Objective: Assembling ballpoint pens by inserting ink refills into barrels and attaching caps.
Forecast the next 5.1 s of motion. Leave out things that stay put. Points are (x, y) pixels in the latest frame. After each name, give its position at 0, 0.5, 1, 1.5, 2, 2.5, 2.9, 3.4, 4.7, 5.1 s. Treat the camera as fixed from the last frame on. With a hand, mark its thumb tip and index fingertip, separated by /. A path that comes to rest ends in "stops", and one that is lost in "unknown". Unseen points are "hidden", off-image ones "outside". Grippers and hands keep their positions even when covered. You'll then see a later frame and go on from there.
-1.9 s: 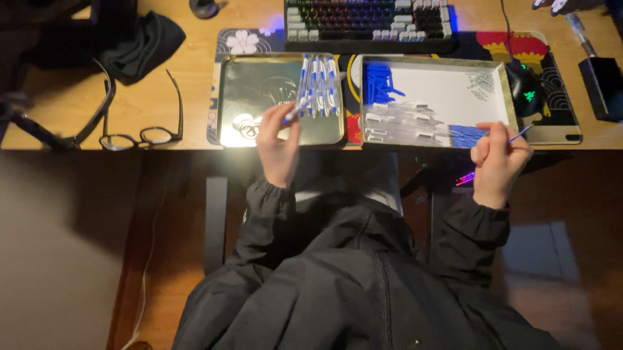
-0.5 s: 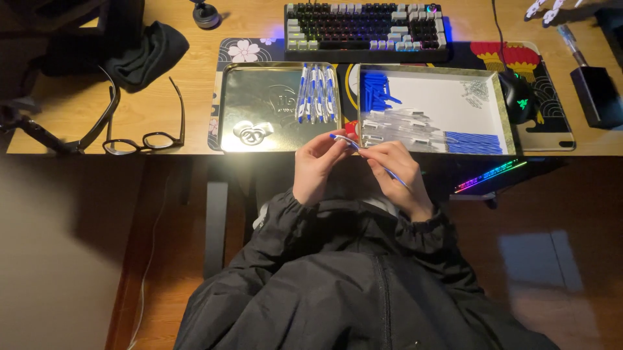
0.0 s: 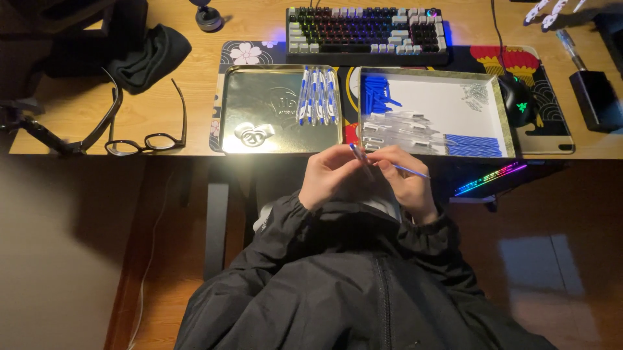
thin blue ink refill: (401, 168) (396, 152) (406, 144) (401, 114) (396, 89) (382, 157) (416, 132) (470, 92) (417, 104) (463, 90)
clear pen barrel with white clip: (361, 160) (374, 162) (376, 165) (376, 176) (368, 165) (356, 163) (374, 135) (438, 96) (404, 119) (413, 124)
blue pen plunger: (352, 147) (380, 154) (383, 152) (398, 90) (385, 94) hidden hidden hidden hidden hidden
thin blue ink refill: hidden hidden hidden hidden hidden hidden (363, 136) (383, 142) (376, 131) (389, 135)
small metal spring: hidden hidden hidden hidden hidden hidden hidden hidden (391, 111) (444, 100)
left hand: (366, 161)/(365, 148) (374, 173)/(370, 159) (374, 176)/(376, 167) (377, 177)/(382, 177) (367, 166)/(372, 155) (345, 146)/(341, 128) (345, 142)/(348, 135) (367, 161)/(374, 162) (361, 155)/(365, 152) (360, 156)/(365, 157)
right hand: (378, 159)/(366, 156) (382, 153)/(372, 147) (386, 142)/(381, 143) (400, 86)/(396, 85) (392, 92)/(387, 104) (368, 174)/(375, 160) (387, 139)/(387, 123) (449, 88)/(441, 88) (403, 115)/(397, 109) (452, 89)/(448, 91)

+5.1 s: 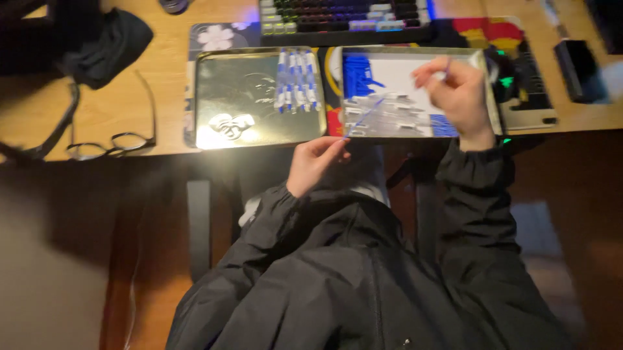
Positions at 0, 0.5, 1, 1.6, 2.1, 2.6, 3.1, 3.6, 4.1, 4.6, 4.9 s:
thin blue ink refill: (436, 65) (480, 47) (388, 103) (464, 81) (446, 93) (446, 96) (471, 103) (471, 128) (422, 144) (402, 136) (390, 131)
thin blue ink refill: (364, 119) (362, 117) (358, 120) (454, 86) (435, 105) (437, 112) hidden hidden hidden hidden hidden
clear pen barrel with white clip: (281, 81) (281, 81) (281, 81) (281, 81) (281, 81) (281, 81) (268, 80) (257, 93) (376, 154) (353, 166) (343, 141)
blue pen plunger: hidden hidden hidden hidden hidden hidden hidden hidden (359, 160) (351, 168) (349, 135)
small metal spring: (418, 76) (469, 61) hidden hidden hidden hidden hidden hidden hidden hidden hidden
left hand: (336, 143)/(342, 143) (341, 144)/(346, 147) (344, 145)/(349, 144) (333, 140)/(344, 150) (343, 148)/(352, 159) (314, 122)/(323, 124) (267, 104)/(268, 101) (252, 114)/(250, 111) (353, 168)/(356, 157) (356, 171)/(357, 163) (335, 144)/(343, 143)
right hand: (425, 64)/(421, 67) (477, 60)/(471, 53) (368, 112)/(357, 110) (452, 82)/(451, 77) (440, 104)/(440, 104) (438, 98)/(446, 109) (464, 103)/(449, 115) (455, 117)/(436, 132) (396, 135)/(393, 140) (357, 156)/(352, 155) (378, 129)/(365, 144)

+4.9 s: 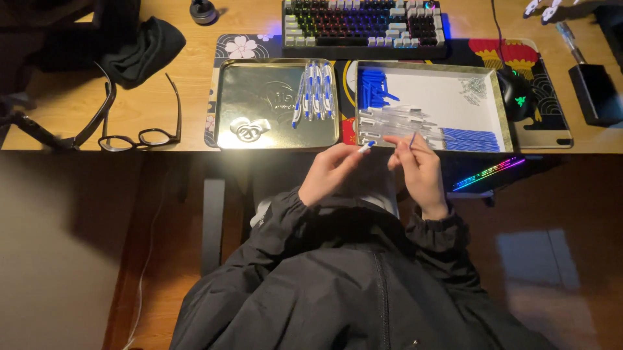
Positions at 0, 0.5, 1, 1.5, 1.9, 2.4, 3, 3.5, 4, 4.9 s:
thin blue ink refill: (412, 142) (397, 161) (378, 170) (398, 160) (396, 153) (413, 163) (423, 109) (428, 76) (421, 89) hidden
clear pen barrel with white clip: (364, 150) (355, 158) (346, 142) (363, 167) (370, 161) (373, 168) (380, 175) (378, 172) (369, 165) (389, 136)
blue pen plunger: (371, 144) (350, 135) (331, 129) (356, 144) (370, 156) (382, 163) (420, 91) (401, 81) stops
left hand: (356, 152)/(364, 151) (357, 148)/(355, 139) (350, 141)/(345, 132) (367, 160)/(364, 149) (375, 172)/(371, 159) (376, 175)/(376, 168) (379, 183)/(381, 177) (377, 179)/(379, 173) (367, 170)/(371, 156) (357, 149)/(359, 142)
right hand: (400, 140)/(385, 153) (386, 157)/(376, 155) (362, 162)/(357, 156) (392, 153)/(378, 158) (373, 163)/(371, 153) (382, 163)/(382, 158) (420, 94)/(420, 87) (416, 88)/(413, 84) (413, 95)/(401, 101) (404, 140)/(401, 126)

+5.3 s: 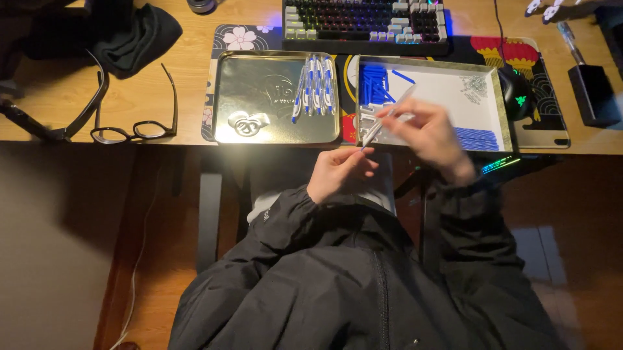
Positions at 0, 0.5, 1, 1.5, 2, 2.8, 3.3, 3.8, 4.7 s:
thin blue ink refill: hidden hidden (396, 117) (414, 106) (502, 69) (492, 89) (485, 102) (470, 117) (465, 114)
clear pen barrel with white clip: (388, 115) (432, 75) (389, 123) hidden hidden hidden hidden hidden hidden
thin blue ink refill: (375, 132) (367, 123) (363, 117) (376, 131) (380, 125) (382, 130) (475, 102) (458, 128) hidden
small metal spring: hidden (379, 103) (374, 97) (389, 117) (489, 79) hidden hidden hidden hidden
left hand: (362, 152)/(372, 150) (354, 147)/(366, 148) (351, 144)/(361, 145) (361, 152)/(368, 150) (361, 153)/(368, 154) (356, 150)/(364, 140) (288, 114)/(294, 112) (292, 117)/(297, 116) (290, 107)/(283, 116)
right hand: (385, 114)/(387, 108) (423, 86)/(421, 59) (388, 131)/(392, 123) (389, 110)/(385, 106) (499, 80)/(493, 82) (401, 116)/(392, 114) (472, 110)/(477, 108) (460, 120)/(468, 125) (449, 112)/(440, 125)

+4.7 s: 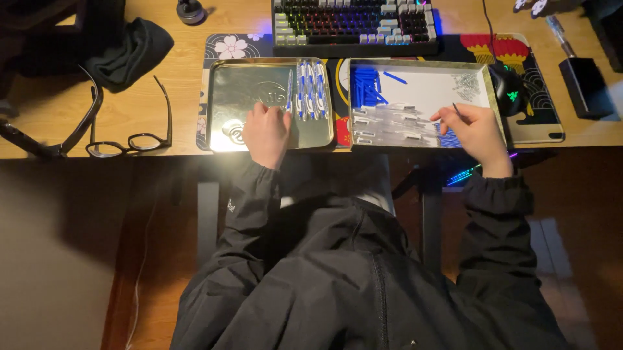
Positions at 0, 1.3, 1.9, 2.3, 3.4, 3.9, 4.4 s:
thin blue ink refill: (458, 112) hidden (416, 167) (393, 176) hidden hidden hidden
clear pen barrel with white clip: (290, 92) (351, 160) (359, 167) (347, 151) (364, 168) (375, 169) (375, 168)
blue pen plunger: hidden (329, 152) (346, 142) (335, 142) (365, 164) (385, 159) (378, 79)
left hand: (284, 111)/(277, 120) (348, 163)/(348, 151) (360, 162)/(356, 144) (356, 156)/(349, 146) (370, 173)/(364, 163) (375, 177)/(376, 170) (375, 177)/(379, 171)
right hand: (442, 111)/(433, 124) (363, 165)/(353, 167) (402, 156)/(374, 163) (375, 167)/(359, 163) (367, 161)/(362, 157) (396, 143)/(394, 147) (377, 75)/(376, 75)

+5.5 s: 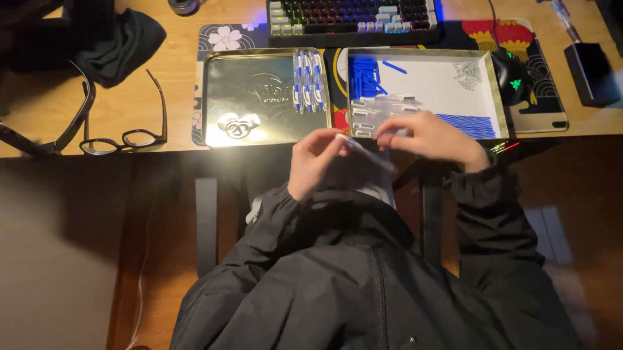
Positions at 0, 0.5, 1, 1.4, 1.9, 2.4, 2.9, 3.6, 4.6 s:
thin blue ink refill: hidden (399, 110) (514, 45) (421, 93) (402, 120) (414, 118) (405, 98) (479, 46) (475, 89)
clear pen barrel with white clip: (364, 153) (373, 120) (471, 36) (403, 76) (378, 129) (376, 131) hidden hidden hidden
thin blue ink refill: hidden (363, 133) (364, 120) (352, 110) (353, 109) (348, 121) (366, 127) (370, 121) (466, 97)
small metal spring: hidden hidden (377, 102) (362, 87) (364, 87) (372, 97) (381, 109) (466, 62) hidden
left hand: (340, 138)/(340, 127) (356, 147)/(359, 146) (348, 145)/(353, 148) (337, 138)/(343, 139) (338, 139)/(344, 139) (345, 142)/(347, 144) (349, 146)/(352, 146) (349, 146)/(352, 151) (311, 124)/(320, 122)
right hand: (381, 151)/(370, 141) (365, 122)/(365, 115) (470, 47)/(454, 30) (409, 112)/(408, 77) (395, 141)/(398, 128) (396, 122)/(393, 110) (384, 109)/(390, 102) (484, 62)/(475, 67) (464, 93)/(467, 83)

